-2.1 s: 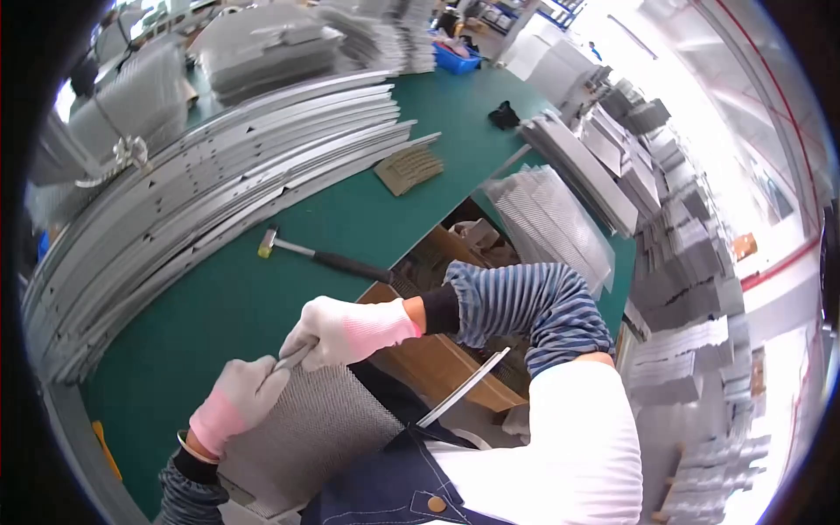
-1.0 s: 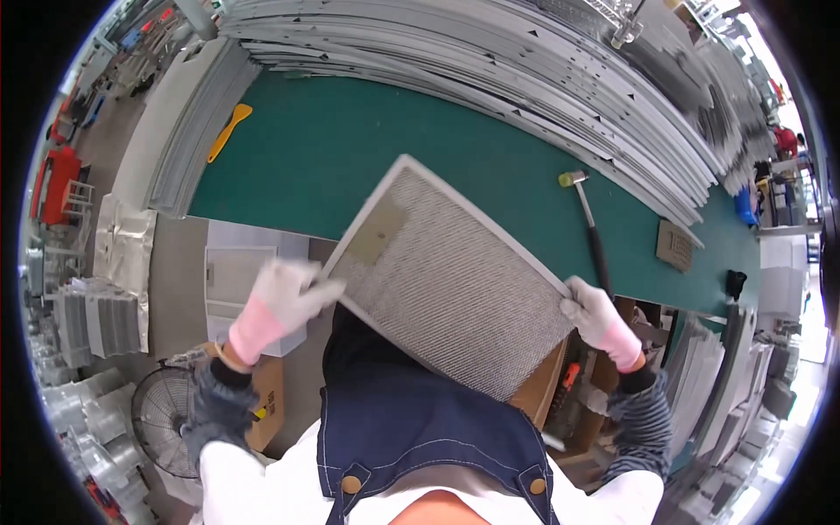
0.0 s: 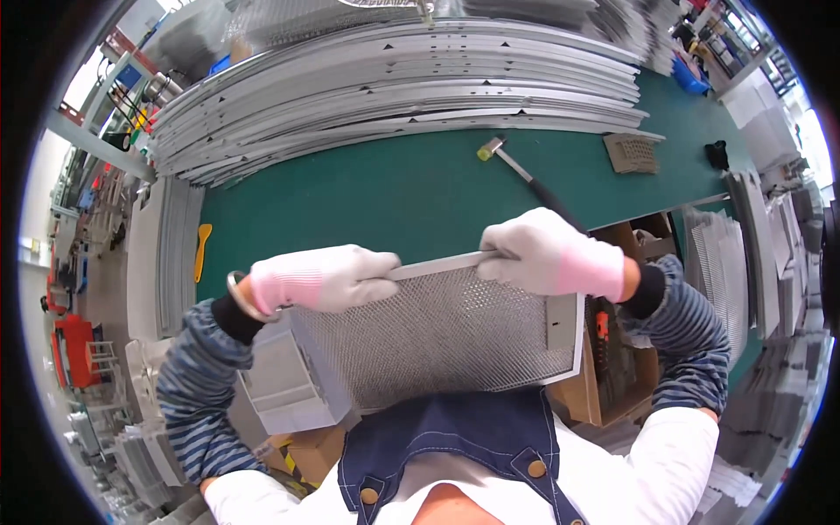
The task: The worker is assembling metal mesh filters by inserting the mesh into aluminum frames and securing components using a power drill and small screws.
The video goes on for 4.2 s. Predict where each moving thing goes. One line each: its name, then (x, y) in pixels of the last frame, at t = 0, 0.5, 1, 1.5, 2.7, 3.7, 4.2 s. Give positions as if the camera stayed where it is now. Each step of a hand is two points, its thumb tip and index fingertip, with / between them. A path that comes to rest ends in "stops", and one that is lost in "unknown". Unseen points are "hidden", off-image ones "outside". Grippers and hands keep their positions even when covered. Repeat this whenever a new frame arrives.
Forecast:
aluminum-framed mesh filter: (440, 328) (445, 328) (473, 331) (463, 329) (400, 340) (423, 305) (456, 308)
yellow plastic scraper: (201, 251) (201, 251) (201, 251) (201, 251) (201, 251) (209, 241) (489, 264)
left hand: (401, 290)/(391, 282) (374, 301)/(363, 298) (375, 289)/(362, 288) (407, 271)/(405, 263) (319, 323)/(315, 317) (207, 252)/(207, 250) (456, 277)/(468, 261)
right hand: (490, 272)/(493, 255) (520, 279)/(515, 259) (461, 280)/(466, 269) (459, 282)/(468, 277) (354, 309)/(343, 295) (422, 238)/(413, 233) (411, 219)/(412, 239)

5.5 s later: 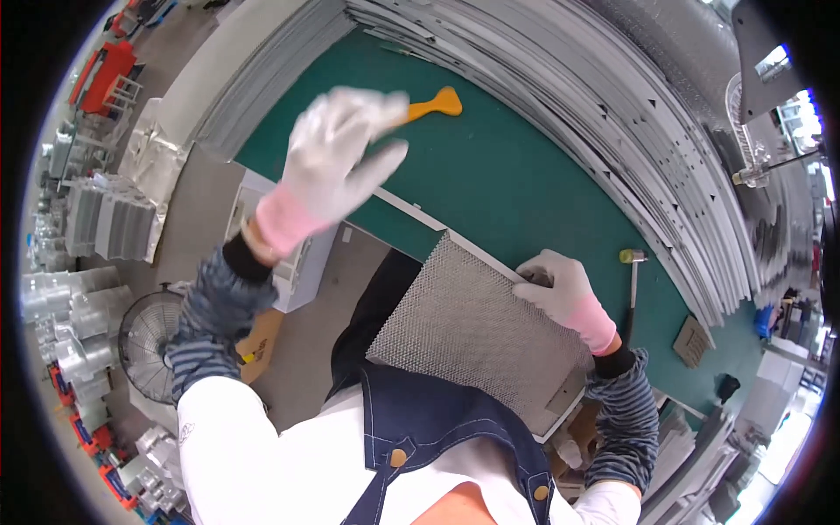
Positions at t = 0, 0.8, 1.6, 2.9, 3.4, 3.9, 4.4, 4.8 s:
aluminum-framed mesh filter: (479, 335) (618, 223) (503, 337) (522, 364) (504, 359) (515, 291) (557, 311) (607, 154)
yellow plastic scraper: (427, 108) (427, 108) (427, 108) (427, 108) (427, 108) (425, 102) (299, 84) (299, 84)
left hand: (397, 148)/(400, 112) (477, 92)/(487, 46) (490, 204)/(519, 90) (623, 347)/(601, 318) (581, 347)/(588, 303) (453, 142)/(459, 117) (401, 329)/(391, 332) (395, 44)/(403, 69)
right hand: (521, 288)/(522, 276) (636, 355)/(649, 338) (641, 276)/(631, 267) (645, 351)/(668, 337) (624, 327)/(648, 306) (645, 291)/(638, 261) (673, 340)/(674, 315) (714, 302)/(718, 299)

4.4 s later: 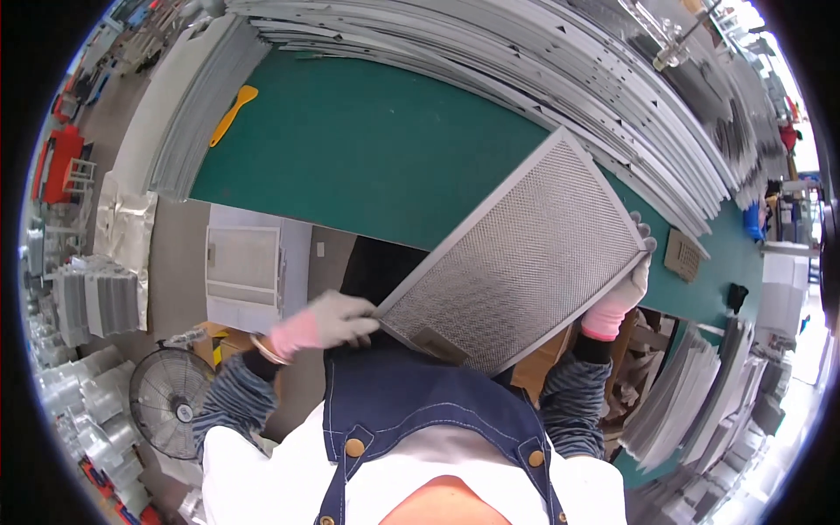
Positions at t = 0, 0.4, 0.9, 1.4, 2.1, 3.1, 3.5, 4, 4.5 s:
aluminum-framed mesh filter: (518, 256) (507, 83) (404, 69) (443, 72) (441, 68) (436, 72) (427, 65) (417, 61) (418, 68)
black-handled mallet: (622, 210) (622, 210) (610, 220) (604, 225) (684, 158) (611, 241) stops
power drill with screw feeder: (672, 29) (672, 29) (672, 29) (672, 29) (672, 29) outside outside (697, 3) (775, 115)
left hand: (371, 315)/(364, 321) (296, 54)/(313, 74) (596, 189)/(585, 99) (569, 168)/(558, 143) (570, 158)/(560, 140) (567, 165)/(561, 145) (573, 167)/(587, 139) (577, 164)/(605, 132) (584, 185)/(569, 158)
right hand: (654, 256)/(646, 231) (677, 197)/(680, 193) (603, 203)/(599, 180) (597, 210)/(601, 184) (661, 162)/(644, 131) unknown

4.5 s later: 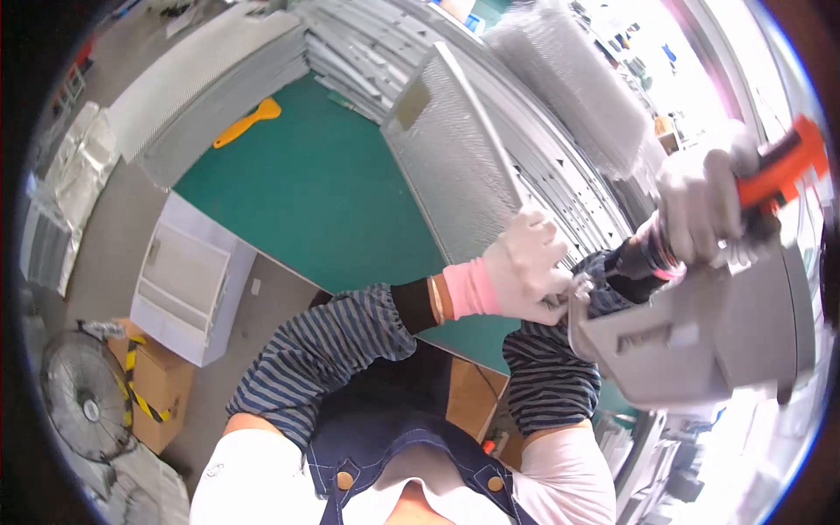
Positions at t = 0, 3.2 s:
aluminum-framed mesh filter: (457, 164) (489, 350)
power drill with screw feeder: (715, 276) (635, 210)
left hand: (560, 298)/(554, 276) (484, 320)/(501, 292)
right hand: (651, 215)/(680, 185) (772, 233)/(774, 215)

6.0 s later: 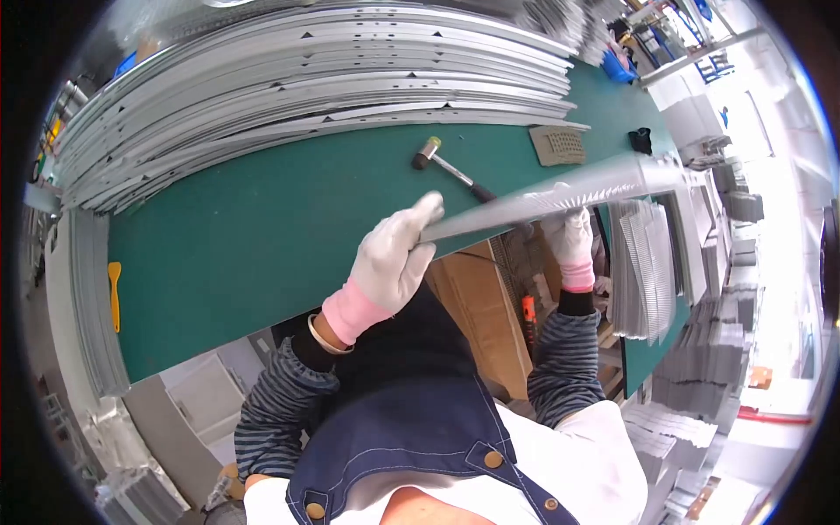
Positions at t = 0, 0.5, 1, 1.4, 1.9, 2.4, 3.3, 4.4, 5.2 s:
aluminum-framed mesh filter: (551, 199) (109, 389) (180, 435) (163, 420) stops
notched metal mesh sheet: (59, 302) (59, 302) (59, 302) (59, 302) (69, 331) (59, 287) hidden (254, 160) (301, 248)
notched metal mesh sheet: hidden hidden hidden hidden hidden hidden outside (631, 20) (323, 248)
left hand: (430, 246)/(431, 201) (137, 451)/(134, 435) (207, 466)/(206, 461) (89, 310)/(92, 295) (82, 216)/(64, 217) (56, 210)/(42, 206) unknown
right hand: (573, 215)/(558, 190) (444, 182)/(438, 156) (450, 173)/(452, 154) outside outside outside unknown

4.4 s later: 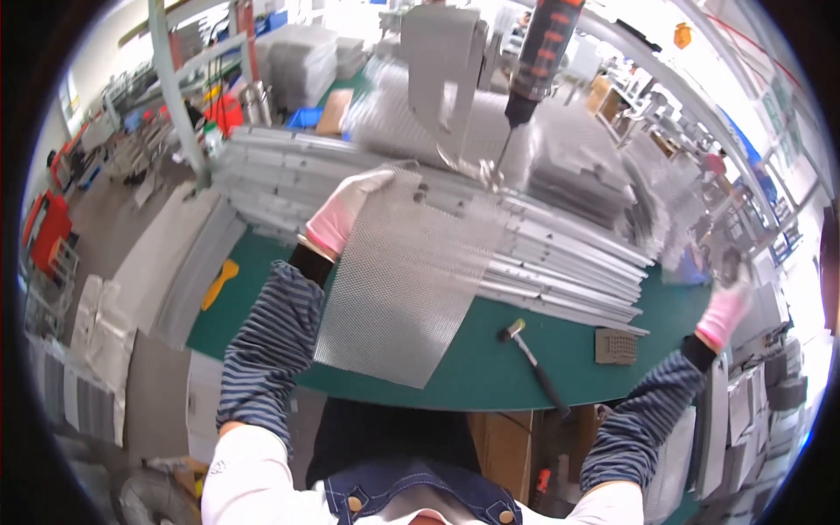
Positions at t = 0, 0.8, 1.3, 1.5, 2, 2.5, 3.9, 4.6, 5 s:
notched metal mesh sheet: (407, 282) (409, 357) (413, 358) (405, 356) (401, 355) (407, 358) (409, 360) (404, 363) (408, 356)
notched metal mesh sheet: (702, 236) (420, 365) (418, 360) (409, 359) (406, 358) (411, 360) (413, 363) (408, 366) (409, 356)
notched metal mesh sheet: hidden hidden hidden (670, 466) (655, 459) (655, 472) (651, 454) (734, 441) (436, 366)
left hand: (391, 174)/(414, 170) (370, 255)/(401, 252) (373, 263)/(391, 265) (365, 261)/(377, 255) (370, 264)/(383, 252) (352, 261)/(373, 260) (373, 257)/(396, 261) (373, 261)/(392, 261) (354, 268)/(367, 260)
right hand: (741, 267)/(742, 258) (468, 364)/(467, 345) (469, 382)/(466, 358) (643, 412)/(654, 396) (663, 467)/(681, 463) (757, 479)/(767, 468) (642, 472)/(663, 451) (744, 462)/(751, 459) (491, 360)/(496, 340)

